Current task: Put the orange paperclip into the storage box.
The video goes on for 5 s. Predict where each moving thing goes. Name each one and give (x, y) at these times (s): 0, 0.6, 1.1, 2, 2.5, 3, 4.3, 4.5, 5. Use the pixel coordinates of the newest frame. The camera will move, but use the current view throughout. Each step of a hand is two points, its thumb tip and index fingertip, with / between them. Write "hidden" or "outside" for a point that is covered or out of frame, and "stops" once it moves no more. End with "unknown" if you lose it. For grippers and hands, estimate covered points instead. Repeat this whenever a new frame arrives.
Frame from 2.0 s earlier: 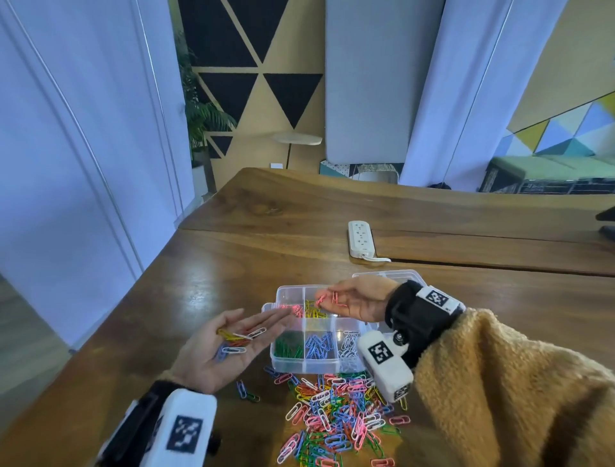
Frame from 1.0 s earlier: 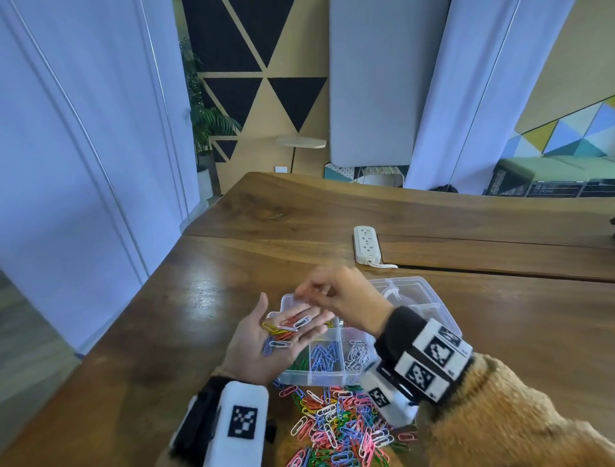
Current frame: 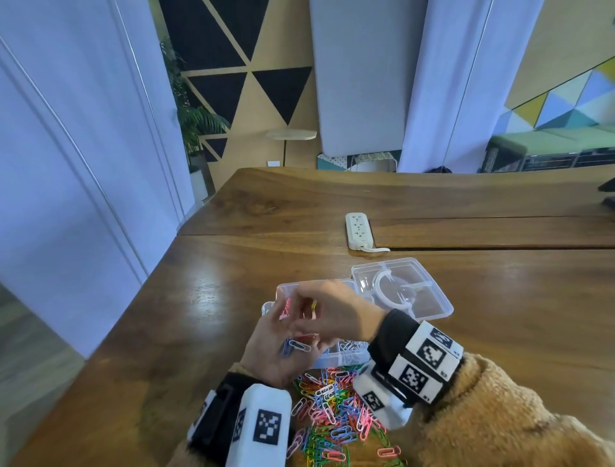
small bunch of mixed paperclips: (296, 345) (269, 345) (274, 333) (288, 332) (269, 322) (296, 327) (302, 344) stops
yellow paperclips: (313, 307) (343, 287) hidden hidden hidden hidden hidden hidden hidden
orange paperclips: hidden hidden hidden (290, 326) (272, 316) (298, 320) hidden hidden (329, 325)
left hand: (286, 288)/(329, 295) (296, 346)/(309, 309) (293, 315)/(315, 308) (283, 281)/(325, 299) (277, 308)/(301, 289) (278, 291)/(317, 296) (282, 289)/(337, 311) (285, 290)/(331, 319) (284, 288)/(337, 314)
right hand: (290, 325)/(293, 319) (339, 282)/(333, 281) (322, 274)/(311, 281) (303, 310)/(300, 307) (346, 304)/(349, 307) (310, 311)/(312, 308) (313, 336)/(314, 325) (314, 339)/(315, 329) (317, 344)/(315, 332)

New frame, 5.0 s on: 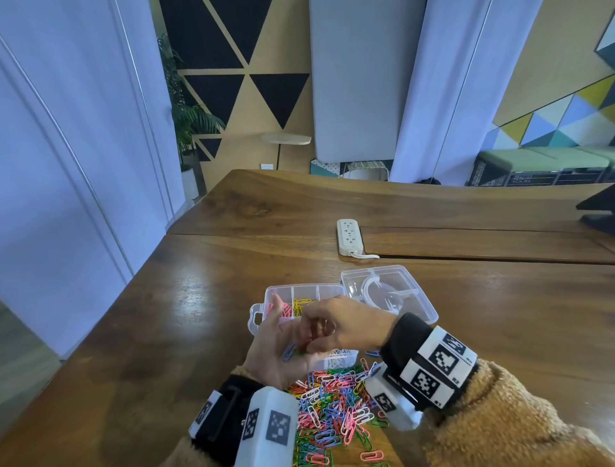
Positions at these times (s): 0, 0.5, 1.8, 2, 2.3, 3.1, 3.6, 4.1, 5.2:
small bunch of mixed paperclips: (291, 350) (272, 347) (269, 332) (253, 335) hidden hidden hidden hidden hidden
handful of mixed paperclips: hidden hidden hidden hidden hidden hidden (307, 377) (305, 354) (298, 357)
pile of colorful paperclips: (332, 406) (332, 406) (332, 406) (332, 406) (332, 406) (313, 432) (328, 414) stops
orange paperclips: (318, 328) (331, 288) hidden hidden hidden hidden hidden hidden hidden
left hand: (274, 291)/(326, 318) (281, 309)/(309, 307) (284, 296)/(283, 309) (275, 292)/(279, 291) (254, 294)/(253, 319) (311, 323)/(322, 320) (267, 318)/(289, 302) (255, 303)/(286, 299) (308, 320)/(321, 314)
right hand: (306, 347)/(304, 336) (330, 291)/(330, 287) (279, 323)/(272, 319) (281, 295)/(274, 295) (286, 305)/(283, 312) (329, 443)/(287, 389) (306, 384)/(298, 376) (313, 352)/(306, 343) (288, 349)/(288, 339)

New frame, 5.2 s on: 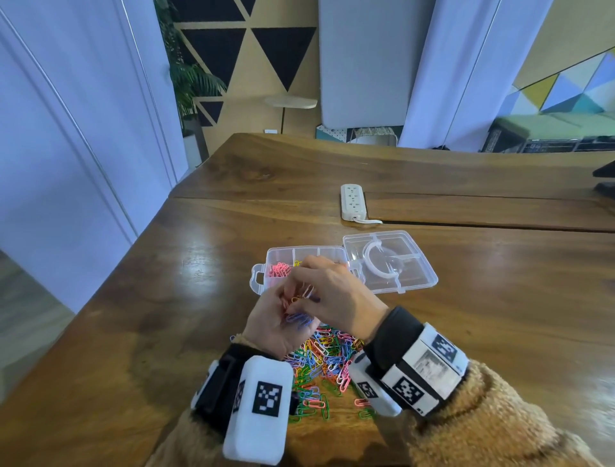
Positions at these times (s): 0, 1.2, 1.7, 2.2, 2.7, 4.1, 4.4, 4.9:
handful of mixed paperclips: (297, 312) (308, 299) (309, 297) (315, 298) (317, 298) (317, 304) (309, 306) (225, 302)
left hand: (307, 278)/(320, 273) (296, 255)/(333, 264) (283, 251)/(333, 280) (309, 262)/(343, 277) (329, 263)/(351, 268) (305, 259)/(349, 278) (298, 263)/(346, 287) (193, 274)/(248, 273)
right hand: (288, 304)/(288, 295) (294, 273)/(294, 260) (313, 280)/(300, 273) (318, 273)/(320, 269) (328, 258)/(325, 268) (318, 275)/(312, 281) (317, 268)/(318, 271) (328, 259)/(322, 261)

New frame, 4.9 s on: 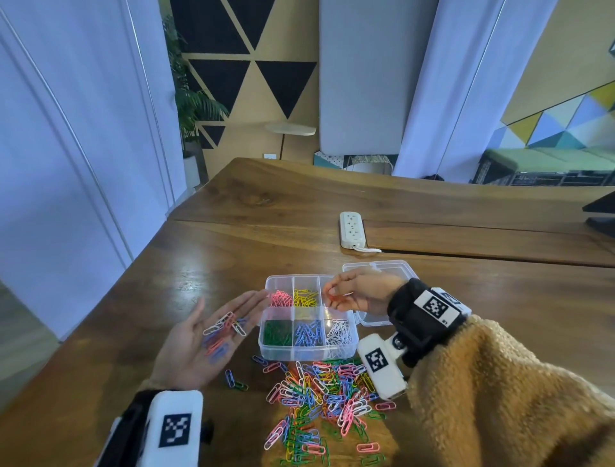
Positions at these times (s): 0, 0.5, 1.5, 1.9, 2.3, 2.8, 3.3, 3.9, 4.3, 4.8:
handful of mixed paperclips: (222, 333) (229, 322) (289, 327) (292, 326) (289, 320) (279, 324) (281, 317) (291, 322) (298, 318) (300, 319)
left hand: (191, 303)/(247, 302) (212, 279)/(252, 295) (267, 275)/(292, 292) (271, 280)/(242, 259) (273, 282)/(316, 297) (286, 284)/(318, 301) (263, 280)/(312, 294) (289, 284)/(317, 294) (294, 287)/(323, 293) (283, 278)/(339, 291)
right hand: (329, 290)/(324, 293) (331, 272)/(330, 275) (296, 311)/(286, 309) (291, 317)/(287, 316) (297, 288)/(294, 284) (336, 272)/(331, 272) (299, 289)/(293, 286) (298, 294)/(294, 296) (322, 290)/(316, 291) (319, 296)/(313, 298)

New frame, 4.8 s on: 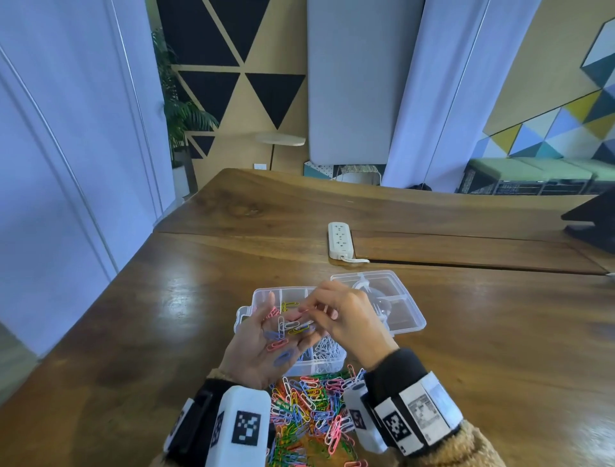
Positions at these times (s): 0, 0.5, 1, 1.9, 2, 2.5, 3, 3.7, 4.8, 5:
handful of mixed paperclips: (286, 333) (283, 336) (284, 339) (285, 351) (284, 350) (244, 332) (277, 342) (268, 340) (275, 329) (269, 328)
left hand: (269, 292)/(325, 305) (277, 290)/(320, 310) (275, 290)/(327, 316) (277, 303)/(317, 321) (275, 299)/(315, 321) (231, 301)/(269, 296) (252, 292)/(312, 314) (268, 300)/(295, 308) (256, 289)/(306, 310) (249, 289)/(304, 293)
right hand: (305, 310)/(299, 312) (304, 307)/(291, 304) (314, 324)/(314, 325) (282, 313)/(290, 310) (287, 308)/(290, 304) (333, 318)/(323, 323) (291, 322)/(286, 323) (304, 292)/(305, 292) (284, 309)/(278, 308) (282, 334)/(276, 329)

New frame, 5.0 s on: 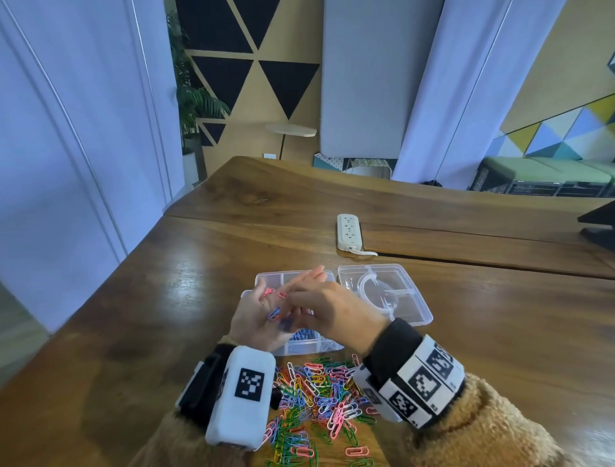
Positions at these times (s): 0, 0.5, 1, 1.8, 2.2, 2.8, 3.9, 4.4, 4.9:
handful of mixed paperclips: (276, 314) (285, 322) (279, 327) (256, 311) hidden hidden hidden hidden hidden
left hand: (258, 274)/(312, 281) (271, 277)/(316, 290) (269, 280)/(320, 296) (234, 274)/(290, 285) (260, 247)/(301, 257) (272, 274)/(273, 280) (226, 392)/(231, 352) (286, 454)/(284, 366) (296, 365)/(309, 346)
right hand: (290, 320)/(284, 315) (292, 312)/(289, 309) (290, 310)/(295, 303) (282, 285)/(279, 281) (267, 281)/(266, 276) (296, 259)/(290, 255) (331, 330)/(321, 328) (346, 418)/(326, 352) (330, 368)/(323, 355)

